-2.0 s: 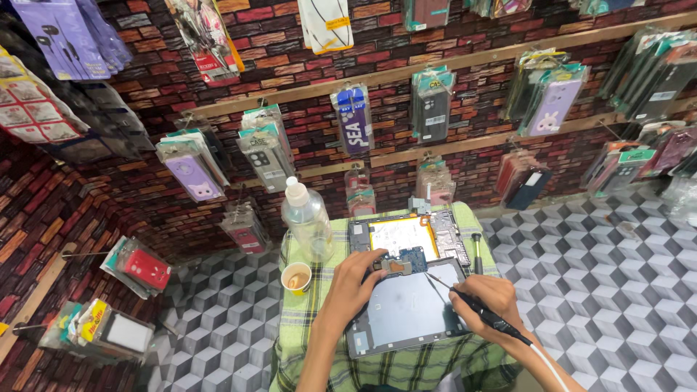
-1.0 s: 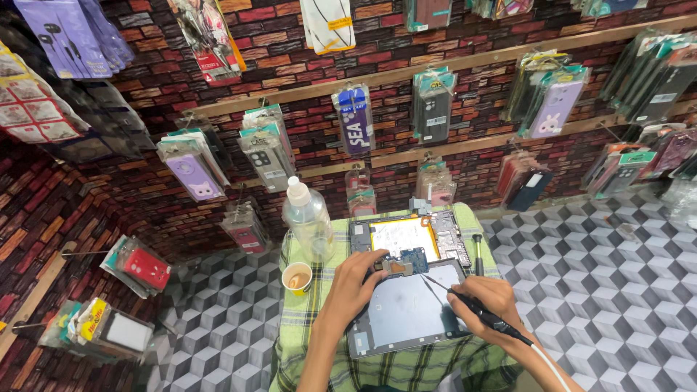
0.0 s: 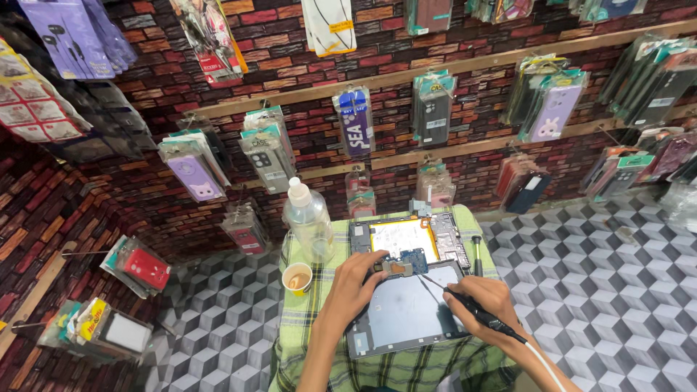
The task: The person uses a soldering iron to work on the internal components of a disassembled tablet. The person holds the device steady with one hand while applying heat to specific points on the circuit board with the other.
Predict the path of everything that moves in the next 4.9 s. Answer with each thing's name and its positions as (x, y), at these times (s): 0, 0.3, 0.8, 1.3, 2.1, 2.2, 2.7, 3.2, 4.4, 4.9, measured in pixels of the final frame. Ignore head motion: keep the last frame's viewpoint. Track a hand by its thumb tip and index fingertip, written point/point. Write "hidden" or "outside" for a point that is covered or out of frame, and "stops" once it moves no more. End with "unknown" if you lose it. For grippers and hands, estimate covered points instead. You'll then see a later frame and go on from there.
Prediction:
black soldering iron with white cord: (481, 315) (480, 314) (475, 312) (474, 310) stops
right hand: (449, 296)/(453, 291) (448, 296)/(450, 288) (443, 294)/(447, 285) (441, 292)/(445, 282) (441, 290)/(445, 278) (441, 290)/(444, 278) (439, 288)/(443, 278) (439, 288)/(442, 278) (438, 293)/(442, 283) (440, 291)/(446, 285)

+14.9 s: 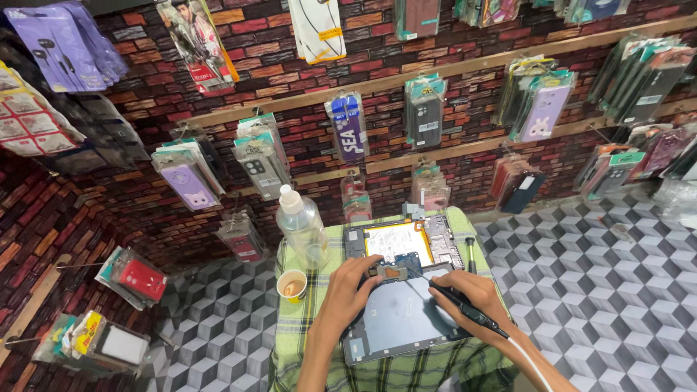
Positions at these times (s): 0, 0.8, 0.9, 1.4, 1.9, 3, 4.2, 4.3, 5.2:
black soldering iron with white cord: (467, 309) (468, 310) (467, 310) (469, 311) (469, 309) (468, 311) (469, 309) (472, 307) (482, 296)
right hand: (435, 294)/(439, 285) (435, 294)/(440, 286) (435, 294)/(440, 285) (434, 296)/(440, 289) (435, 294)/(440, 286) (434, 295)/(438, 285) (436, 293)/(440, 285) (438, 292)/(441, 283) (445, 277)/(449, 274)

